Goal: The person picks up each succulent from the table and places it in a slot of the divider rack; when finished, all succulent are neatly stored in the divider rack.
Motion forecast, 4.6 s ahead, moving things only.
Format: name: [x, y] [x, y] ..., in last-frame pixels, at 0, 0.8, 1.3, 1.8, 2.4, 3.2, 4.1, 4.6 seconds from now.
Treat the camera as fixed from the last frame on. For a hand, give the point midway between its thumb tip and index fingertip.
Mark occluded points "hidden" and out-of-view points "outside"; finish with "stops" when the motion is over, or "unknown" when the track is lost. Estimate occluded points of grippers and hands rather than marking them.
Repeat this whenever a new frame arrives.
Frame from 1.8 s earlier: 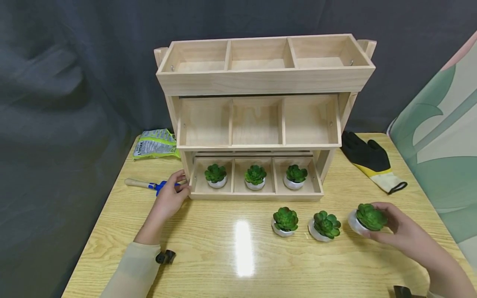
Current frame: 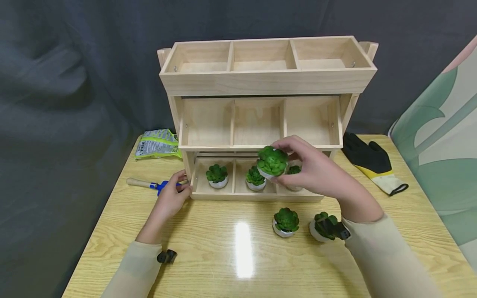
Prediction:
green succulent in white pot: [272, 163] [228, 125] [207, 119] [199, 124] [194, 132] stops
right hand: [277, 165] [233, 128] [212, 121] [205, 127] [202, 130] [211, 122] [258, 138] [300, 158]

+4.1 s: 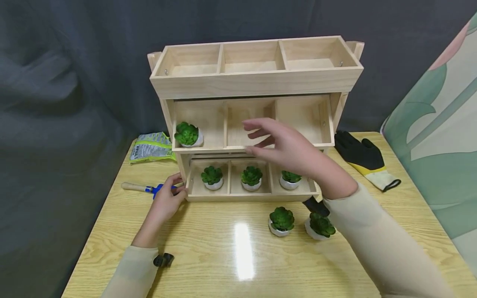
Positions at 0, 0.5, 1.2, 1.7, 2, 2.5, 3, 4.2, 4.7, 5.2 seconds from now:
green succulent in white pot: [320, 227] [320, 227] [320, 227] [320, 227] [320, 227] [320, 227] [320, 224] [322, 223] [320, 220] [321, 210]
right hand: [250, 139] [291, 157] [318, 180] [329, 190] [336, 199] [338, 214] [327, 223] [328, 226] [326, 222] [326, 212]

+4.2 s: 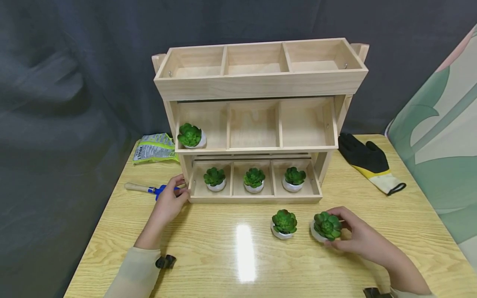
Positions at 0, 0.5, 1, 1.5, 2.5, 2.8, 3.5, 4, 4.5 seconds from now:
green succulent in white pot: [326, 227] [324, 223] [326, 213] [322, 202] [292, 164] [281, 142] [262, 121] [250, 122] [246, 128]
right hand: [331, 229] [329, 226] [330, 215] [326, 204] [297, 168] [285, 146] [270, 124] [257, 124] [251, 131]

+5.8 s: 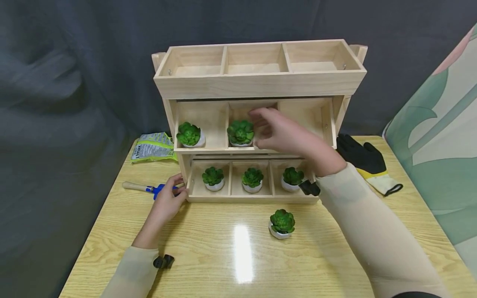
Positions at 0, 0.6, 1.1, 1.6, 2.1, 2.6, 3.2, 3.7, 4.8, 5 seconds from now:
right hand: [258, 130] [277, 128] [289, 145] [293, 171] [293, 190] [291, 207] [290, 219] [288, 223] stops

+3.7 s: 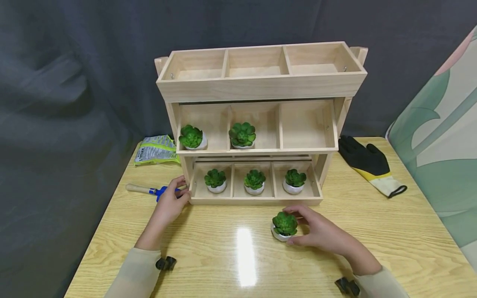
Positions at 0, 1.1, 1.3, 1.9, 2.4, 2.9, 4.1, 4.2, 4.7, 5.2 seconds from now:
green succulent in white pot: [284, 226] [284, 226] [283, 225] [289, 221] [294, 212] [301, 193] [308, 128] [306, 127] [300, 126] [297, 130]
right hand: [290, 225] [288, 228] [288, 228] [293, 222] [297, 214] [306, 195] [313, 130] [313, 128] [305, 128] [302, 131]

